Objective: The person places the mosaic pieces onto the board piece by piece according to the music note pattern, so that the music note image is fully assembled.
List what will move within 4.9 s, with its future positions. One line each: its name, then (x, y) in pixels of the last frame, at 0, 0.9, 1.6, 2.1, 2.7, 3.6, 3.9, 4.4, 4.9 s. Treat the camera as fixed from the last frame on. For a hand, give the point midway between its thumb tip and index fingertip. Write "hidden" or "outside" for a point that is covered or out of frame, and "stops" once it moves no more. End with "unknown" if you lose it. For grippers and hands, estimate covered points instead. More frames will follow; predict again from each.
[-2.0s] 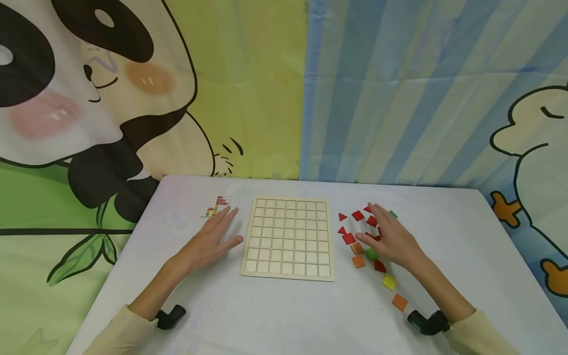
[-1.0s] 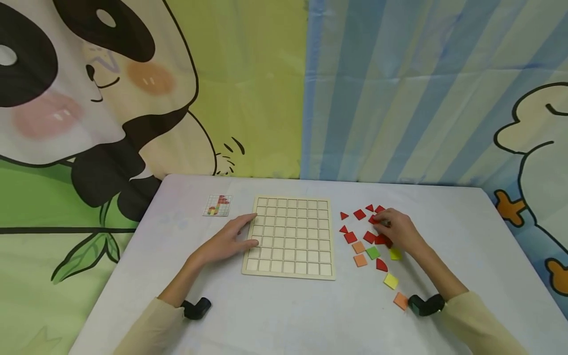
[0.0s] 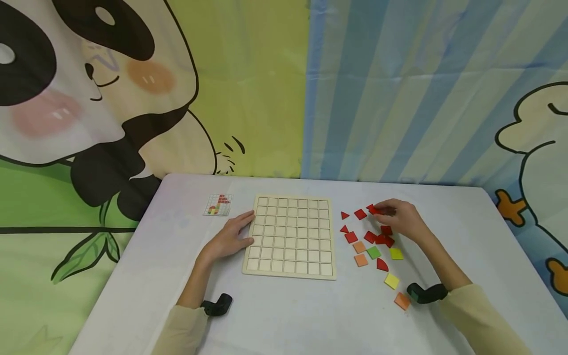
red square tile: (374, 210) (291, 202) stops
red square tile: (360, 214) (360, 214) (360, 214) (360, 214) (360, 214) (360, 214) (360, 214) (358, 212) (335, 206)
right hand: (371, 214) (289, 204) (290, 203) (289, 204) (286, 204) (348, 242) (357, 223) (358, 222) (333, 211)

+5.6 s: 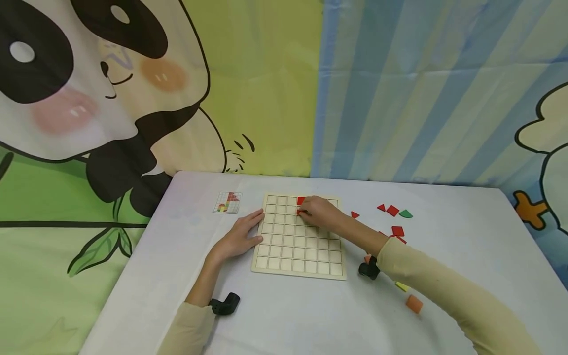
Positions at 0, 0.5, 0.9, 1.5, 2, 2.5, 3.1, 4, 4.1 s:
red square tile: (398, 231) (398, 231) (398, 231) (398, 231) (398, 231) (398, 230) (400, 226) (348, 229) (331, 229)
right hand: (298, 216) (298, 214) (299, 220) (376, 246) (400, 244) (400, 241) (401, 233) (347, 233) (331, 232)

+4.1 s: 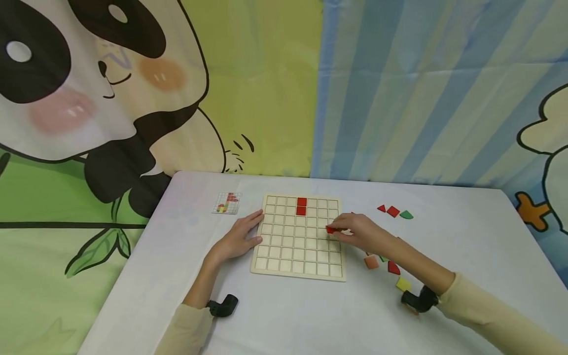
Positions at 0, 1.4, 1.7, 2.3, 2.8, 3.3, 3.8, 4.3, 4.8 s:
red square tile: (331, 230) (299, 220) stops
red square tile: (393, 211) (393, 211) (393, 211) (393, 211) (393, 211) (393, 211) (393, 211) (393, 211) (377, 203)
right hand: (331, 233) (298, 224) (300, 226) (301, 231) (344, 256) (372, 252) (393, 221) (393, 220) (375, 208)

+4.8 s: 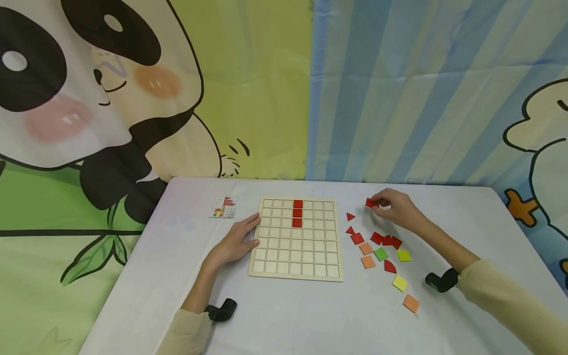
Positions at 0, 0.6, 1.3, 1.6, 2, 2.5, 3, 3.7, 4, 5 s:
red square tile: (371, 203) (309, 213) stops
red square tile: (358, 239) (358, 239) (358, 239) (358, 239) (358, 239) (358, 239) (357, 239) (357, 238) (357, 236) (319, 225)
right hand: (370, 208) (308, 215) (306, 216) (306, 216) (306, 216) (313, 215) (354, 245) (359, 246) (360, 243) (319, 231)

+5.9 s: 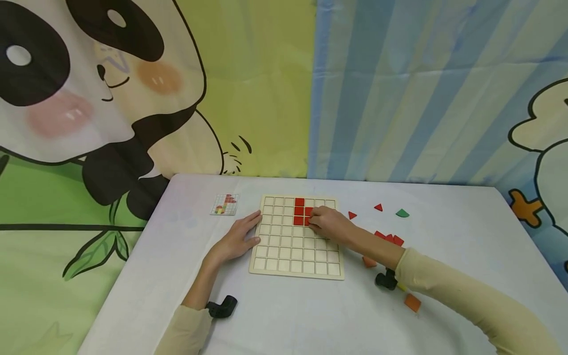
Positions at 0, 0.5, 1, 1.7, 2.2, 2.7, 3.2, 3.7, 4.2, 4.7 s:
red square tile: (379, 235) (379, 235) (379, 235) (379, 235) (376, 234) (377, 233) (340, 221) (320, 221) stops
right hand: (308, 228) (309, 230) (355, 244) (388, 242) (378, 244) (376, 242) (338, 227) (319, 226) (317, 227) (339, 223)

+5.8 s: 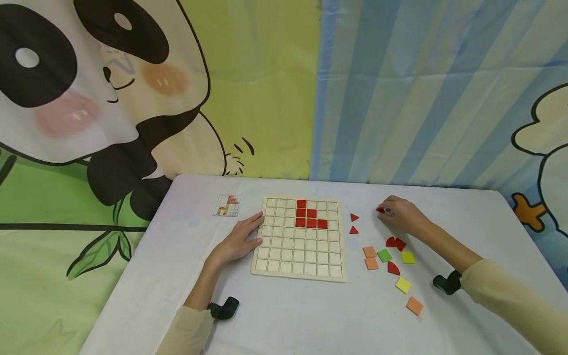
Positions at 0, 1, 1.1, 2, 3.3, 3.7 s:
red triangle tile: (381, 210) (383, 212) (383, 211) (378, 207) (310, 205) (310, 205)
right hand: (377, 215) (380, 217) (380, 217) (376, 209) (307, 207) (307, 207)

